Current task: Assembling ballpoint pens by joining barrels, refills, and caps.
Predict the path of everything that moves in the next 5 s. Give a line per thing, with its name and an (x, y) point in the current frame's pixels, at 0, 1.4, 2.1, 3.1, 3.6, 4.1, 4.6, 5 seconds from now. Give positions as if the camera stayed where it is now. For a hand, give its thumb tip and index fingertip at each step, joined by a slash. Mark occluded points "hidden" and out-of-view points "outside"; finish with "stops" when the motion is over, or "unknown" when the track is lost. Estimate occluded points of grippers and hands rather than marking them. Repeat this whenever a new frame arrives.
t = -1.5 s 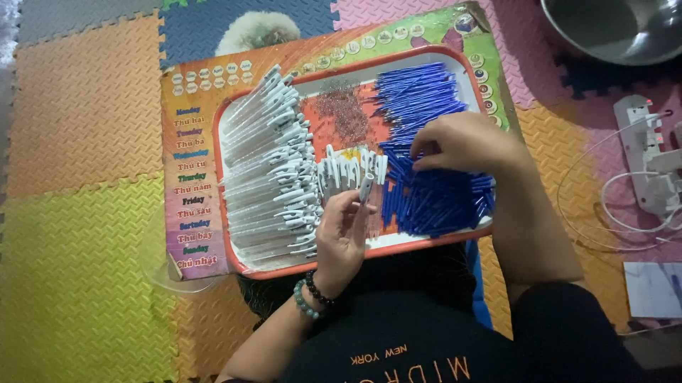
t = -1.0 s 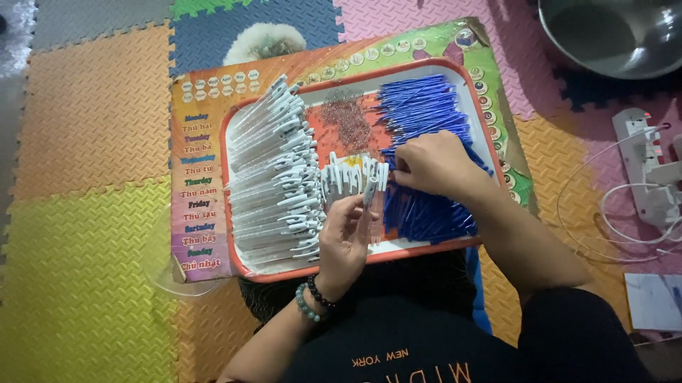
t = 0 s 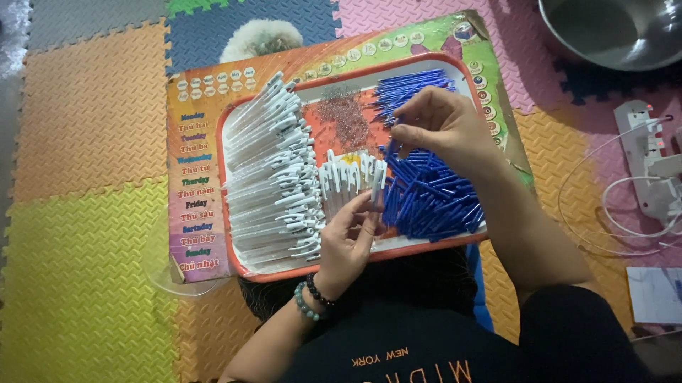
blue pen plunger cap: (391, 144) (385, 155) (386, 154) (385, 158) (383, 157) hidden hidden hidden
right hand: (398, 132)/(398, 113) (392, 145)/(386, 140) (395, 142)/(389, 134) (396, 150)/(386, 147) (389, 155)/(383, 160) (386, 155)/(389, 162) (385, 152)/(395, 169) (385, 154)/(403, 175)

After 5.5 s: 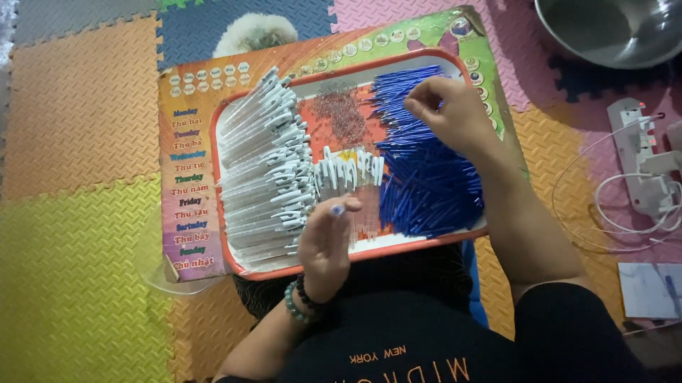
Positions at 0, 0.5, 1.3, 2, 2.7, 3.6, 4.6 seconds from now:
clear pen barrel with white clip: (337, 219) (73, 223) hidden hidden hidden hidden hidden
blue pen plunger cap: (338, 211) (33, 196) hidden hidden hidden hidden hidden
left hand: (350, 216)/(346, 200) (92, 230)/(76, 220) (323, 200)/(322, 185) (361, 204)/(342, 188) (365, 203)/(366, 177) (372, 213)/(368, 187) (366, 211)/(364, 185)
right hand: (407, 105)/(411, 99) (375, 147)/(374, 144) (370, 153)/(371, 146) (383, 135)/(379, 121) (377, 152)/(377, 142) (374, 179)/(373, 172) (409, 118)/(410, 115)

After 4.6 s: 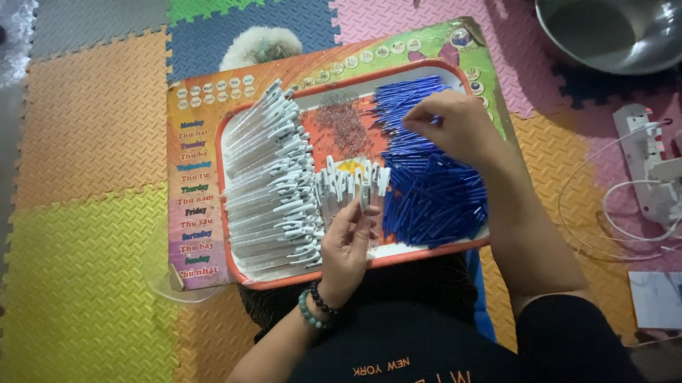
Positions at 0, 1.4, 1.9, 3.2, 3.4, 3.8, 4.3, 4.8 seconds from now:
blue ink refill: (418, 123) (389, 156) hidden hidden hidden hidden hidden hidden
left hand: (367, 218)/(364, 192) (366, 217)/(365, 192) (369, 218)/(370, 193) (366, 223)/(360, 209) (363, 221)/(355, 205) (370, 222)/(363, 202) (366, 221)/(353, 194) (367, 223)/(351, 193)
right hand: (408, 125)/(408, 122) (402, 134)/(395, 143) (387, 162)/(377, 170) (366, 196)/(365, 184) (380, 183)/(378, 173) (428, 185)/(433, 173) (418, 157)/(420, 149) (400, 157)/(405, 152)

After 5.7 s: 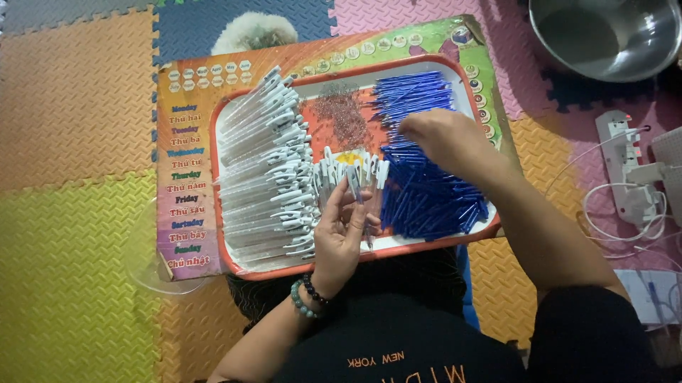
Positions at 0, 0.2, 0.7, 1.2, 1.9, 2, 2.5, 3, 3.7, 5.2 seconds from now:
blue pen plunger cap: hidden hidden hidden (390, 141) (373, 141) (376, 138) (375, 160) (379, 165) (375, 167) (372, 164)
left hand: (360, 208)/(343, 175) (361, 209)/(342, 176) (362, 211)/(343, 178) (364, 211)/(350, 182) (369, 213)/(360, 185) (368, 213)/(358, 185) (365, 210)/(361, 182) (367, 209)/(369, 183) (365, 208)/(367, 182) (356, 207)/(357, 180)
right hand: (408, 132)/(400, 128) (416, 134)/(411, 123) (409, 180)/(418, 166) (397, 125)/(390, 130) (373, 150)/(368, 122) (376, 148)/(369, 120) (383, 153)/(379, 153) (386, 163)/(381, 133) (380, 159)/(380, 154) (396, 117)/(398, 111)

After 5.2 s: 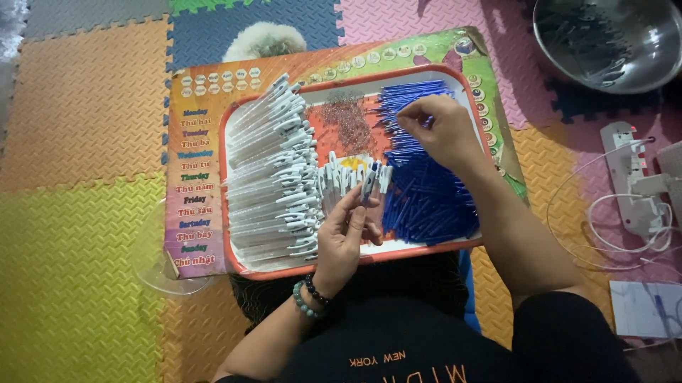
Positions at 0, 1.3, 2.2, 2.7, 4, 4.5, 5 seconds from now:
left hand: (358, 209)/(360, 183) (136, 206)/(116, 195) (373, 223)/(373, 185) (386, 219)/(374, 182) (367, 218)/(365, 183) (367, 218)/(370, 180) (371, 223)/(377, 183)
right hand: (400, 121)/(401, 116) (381, 152)/(385, 144) (381, 147)/(384, 140) (392, 153)/(396, 141) (425, 135)/(429, 133) (409, 120)/(398, 124) (412, 120)/(408, 130)

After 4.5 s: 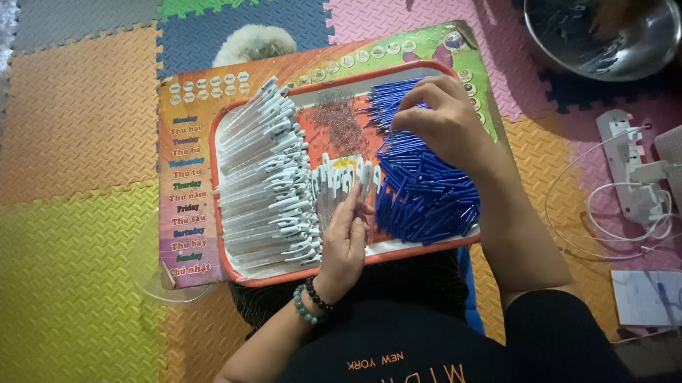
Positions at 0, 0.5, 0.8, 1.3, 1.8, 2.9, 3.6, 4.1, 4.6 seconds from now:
clear pen barrel with white clip: (361, 197) (366, 198) (366, 198) (365, 198) (356, 202) (363, 200) (370, 199) (346, 197) (333, 189)
blue pen plunger cap: hidden hidden hidden hidden hidden (383, 152) (379, 159) (345, 154) (329, 142)
left hand: (358, 219)/(359, 181) (362, 224)/(366, 184) (360, 220)/(366, 181) (358, 219)/(366, 182) (353, 216)/(349, 188) (355, 213)/(359, 186) (362, 214)/(366, 185) (343, 211)/(343, 184) (330, 205)/(329, 178)
right hand: (396, 119)/(385, 124) (399, 119)/(395, 129) (395, 120)/(384, 131) (386, 154)/(371, 160) (419, 165)/(424, 158) (386, 159)/(382, 142) (376, 154)/(376, 135) (342, 136)/(332, 124) (324, 133)/(312, 116)

